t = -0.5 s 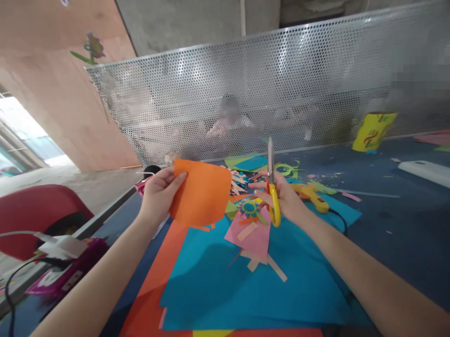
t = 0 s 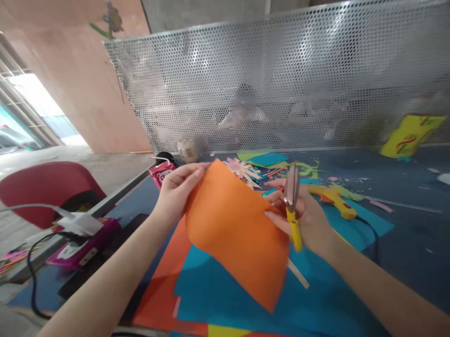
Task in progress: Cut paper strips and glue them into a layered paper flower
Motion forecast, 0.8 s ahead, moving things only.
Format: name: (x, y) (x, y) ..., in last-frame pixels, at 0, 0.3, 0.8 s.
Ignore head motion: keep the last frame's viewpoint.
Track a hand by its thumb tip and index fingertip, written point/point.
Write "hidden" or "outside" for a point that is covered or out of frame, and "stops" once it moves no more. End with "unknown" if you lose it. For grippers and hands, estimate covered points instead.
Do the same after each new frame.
orange paper sheet: (238, 231) (244, 201) (232, 178)
yellow-handled scissors: (292, 213) (301, 191) hidden
left hand: (200, 167)/(205, 165) (163, 165)/(206, 163) (229, 194)/(226, 188)
right hand: (265, 212)/(270, 187) (272, 196)/(283, 179) unknown

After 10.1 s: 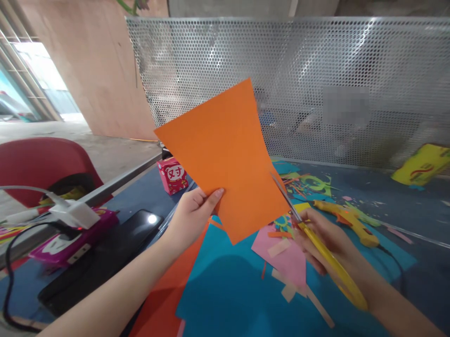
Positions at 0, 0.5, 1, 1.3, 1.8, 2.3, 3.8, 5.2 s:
orange paper sheet: (226, 161) (229, 164) (231, 166) (234, 172) (235, 174) (234, 173) (239, 186) (246, 205)
left hand: (225, 190)/(227, 204) (228, 191)/(235, 196) (229, 192)/(237, 194) (231, 195)/(236, 203) (233, 197)/(239, 205) (233, 198)/(240, 198) (213, 185)/(236, 192) (232, 196)/(231, 189)

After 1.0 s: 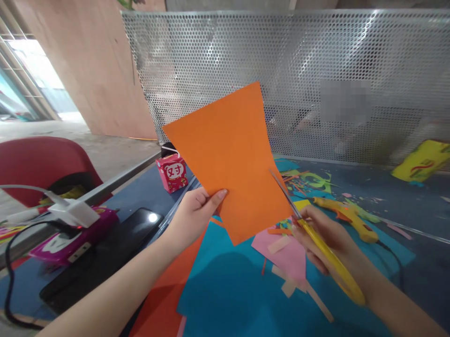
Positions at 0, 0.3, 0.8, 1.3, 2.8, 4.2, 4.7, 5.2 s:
orange paper sheet: (231, 163) (233, 169) (234, 171) (234, 171) (239, 184) (245, 202) stops
left hand: (229, 189)/(237, 191) (231, 193)/(236, 201) (233, 194)/(239, 203) (233, 195)/(240, 196) (213, 182)/(236, 189) (232, 193)/(230, 186) (235, 196)/(237, 189) (236, 197)/(238, 191)

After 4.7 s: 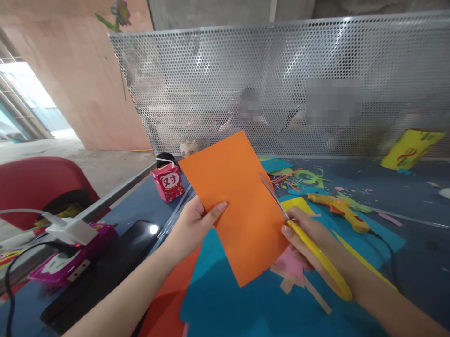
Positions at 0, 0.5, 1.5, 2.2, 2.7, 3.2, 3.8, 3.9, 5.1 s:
orange paper sheet: (239, 206) (239, 207) (244, 216) (248, 224) (251, 228) (251, 232) (254, 236) (255, 241) hidden
yellow-handled scissors: (292, 225) (293, 225) (293, 224) (293, 223) (293, 223) (293, 222) (293, 221) (294, 220) (303, 211)
left hand: (228, 200)/(230, 194) (228, 202)/(231, 195) (232, 207)/(238, 199) (235, 214)/(243, 207) (241, 220)/(250, 217) (244, 228)/(255, 217) (245, 233)/(256, 228) (247, 239)/(256, 237) unknown

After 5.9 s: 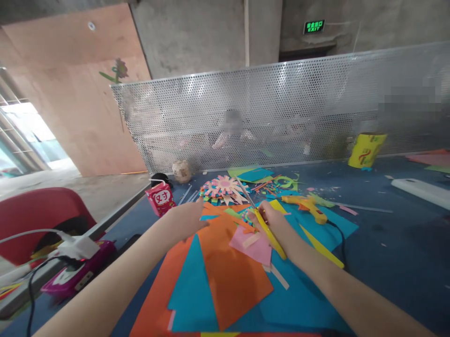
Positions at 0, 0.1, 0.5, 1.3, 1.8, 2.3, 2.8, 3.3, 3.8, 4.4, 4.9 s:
yellow-handled scissors: (258, 215) (258, 215) (258, 214) (258, 218) (254, 227) (256, 227) (258, 225) (258, 227) (256, 228) (259, 230) (257, 235)
orange paper strip: (232, 210) (232, 210) (228, 210) (205, 201) (221, 219) (224, 220) (226, 222) (232, 228) (232, 224) (187, 201) (200, 203)
left hand: (212, 223)/(206, 203) (214, 214)/(227, 195) (212, 206)/(225, 199) (212, 199)/(207, 208) (225, 214)/(220, 229) (221, 214)/(217, 230) (220, 213)/(216, 229) (226, 218)/(229, 234) (231, 225)/(224, 230) (198, 204)/(196, 209) (206, 206)/(203, 212)
right hand: (248, 214)/(259, 217) (247, 215)/(260, 218) (247, 213)/(262, 216) (246, 222)/(258, 219) (236, 232)/(250, 224) (238, 231)/(252, 221) (239, 231)/(255, 218) (240, 231)/(253, 220) (238, 232)/(252, 222) (246, 236)/(253, 228) (244, 239)/(252, 233)

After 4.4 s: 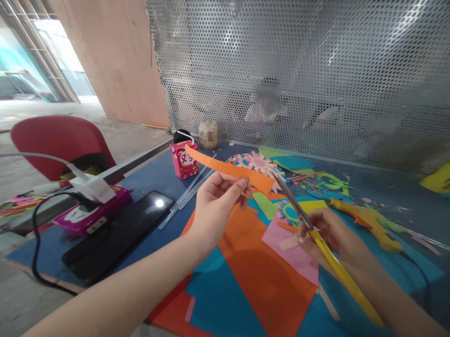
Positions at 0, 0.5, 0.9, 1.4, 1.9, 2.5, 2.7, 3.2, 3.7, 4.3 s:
yellow-handled scissors: (314, 235) (311, 241) stops
orange paper strip: (233, 171) (247, 178) (248, 178) (249, 179) (249, 179) (254, 182) (255, 183) (257, 186) (260, 191) (262, 195)
left hand: (248, 179)/(242, 186) (254, 185)/(247, 191) (257, 188)/(249, 195) (257, 189)/(249, 195) (257, 189)/(248, 195) (258, 188)/(251, 194) (258, 188)/(251, 195) (263, 193)/(255, 199) (265, 194)/(254, 199) (267, 198)/(258, 206)
right hand: (294, 237)/(303, 229) (290, 240)/(300, 234) (291, 236)/(301, 235) (292, 241)/(299, 234) (290, 240)/(300, 236) (288, 242)/(303, 239) (288, 243)/(303, 239) (289, 239)/(302, 237) (290, 241)/(305, 240) (289, 244)/(306, 242)

